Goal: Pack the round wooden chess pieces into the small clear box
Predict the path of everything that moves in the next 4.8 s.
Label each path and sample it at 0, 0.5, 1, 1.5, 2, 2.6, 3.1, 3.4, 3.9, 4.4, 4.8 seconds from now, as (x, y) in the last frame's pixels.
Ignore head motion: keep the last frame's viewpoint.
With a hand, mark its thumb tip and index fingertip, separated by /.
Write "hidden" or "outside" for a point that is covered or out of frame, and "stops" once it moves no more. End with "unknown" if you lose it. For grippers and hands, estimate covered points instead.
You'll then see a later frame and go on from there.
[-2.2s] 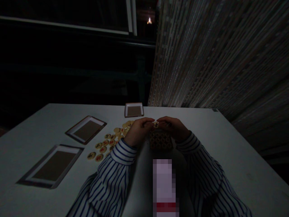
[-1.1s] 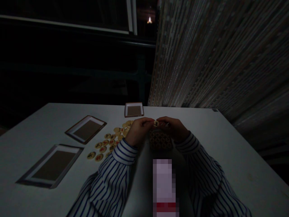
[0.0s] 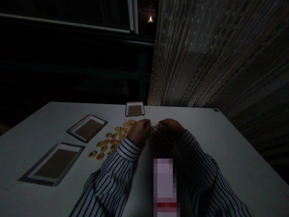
left hand: (151, 125)/(151, 121) (151, 128)/(153, 124) (152, 129)/(155, 127) (152, 129)/(155, 128) stops
right hand: (159, 128)/(159, 125) (161, 130)/(160, 128) (161, 130)/(161, 129) (160, 130)/(161, 129) (160, 131)/(161, 130) stops

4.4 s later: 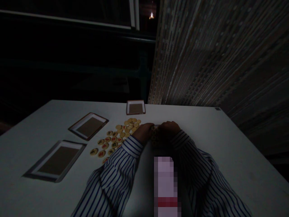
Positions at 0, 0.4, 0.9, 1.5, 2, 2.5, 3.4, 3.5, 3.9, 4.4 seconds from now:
left hand: (154, 129)/(157, 128) (154, 129)/(156, 128) (153, 130)/(156, 127) (153, 129)/(156, 127) (153, 130)/(156, 127) (154, 130)/(156, 127) (154, 123)/(155, 123) (154, 121)/(155, 121) (151, 118)/(152, 117) (135, 118)/(136, 115)
right hand: (161, 130)/(162, 130) (161, 130)/(162, 130) (160, 130)/(162, 130) (161, 130)/(161, 129) (160, 130)/(161, 129) (161, 130)/(161, 129) (170, 118)/(171, 118) (170, 118)/(171, 119) (172, 117)/(169, 114) (172, 118)/(170, 113)

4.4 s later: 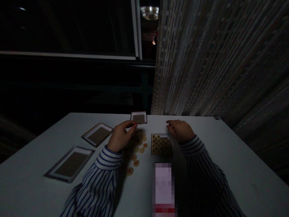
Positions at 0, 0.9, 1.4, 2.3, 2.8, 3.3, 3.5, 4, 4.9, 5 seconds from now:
round wooden chess piece with dark character: hidden hidden hidden hidden (113, 138) (115, 137) (118, 137) (132, 135) (153, 128) (155, 127)
left hand: (137, 126)/(137, 124) (107, 137)/(110, 134) (114, 142)/(116, 139) (114, 142)/(116, 139) (114, 140)/(115, 134) (116, 139)/(117, 133) (119, 140)/(120, 133) (133, 138)/(134, 131) (154, 132)/(155, 124) (156, 131)/(156, 123)
right hand: (168, 126)/(167, 123) (146, 137)/(145, 135) (131, 139)/(133, 139) (124, 142)/(126, 142) (127, 143)/(129, 142) (134, 140)/(135, 139) (137, 140)/(137, 138) (147, 136)/(145, 135) (160, 128)/(159, 128) (161, 127)/(160, 127)

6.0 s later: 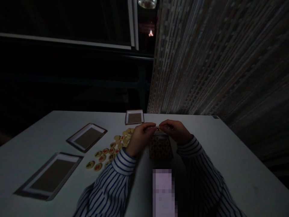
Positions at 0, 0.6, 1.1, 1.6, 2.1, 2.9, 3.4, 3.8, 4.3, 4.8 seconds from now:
left hand: (157, 128)/(157, 125) (155, 126)/(155, 123) (157, 128)/(157, 126) (158, 130)/(157, 127) (156, 128)/(156, 125) (157, 130)/(157, 126) (158, 131)/(158, 127) (153, 129)/(152, 126) (151, 132)/(151, 129) (150, 134)/(151, 132)
right hand: (161, 128)/(160, 128) (160, 130)/(158, 125) (161, 129)/(158, 126) (162, 129)/(158, 127) (161, 128)/(158, 126) (158, 132)/(157, 126) (158, 132)/(157, 126) (162, 132)/(161, 128) (163, 137)/(164, 134) (164, 138)/(165, 136)

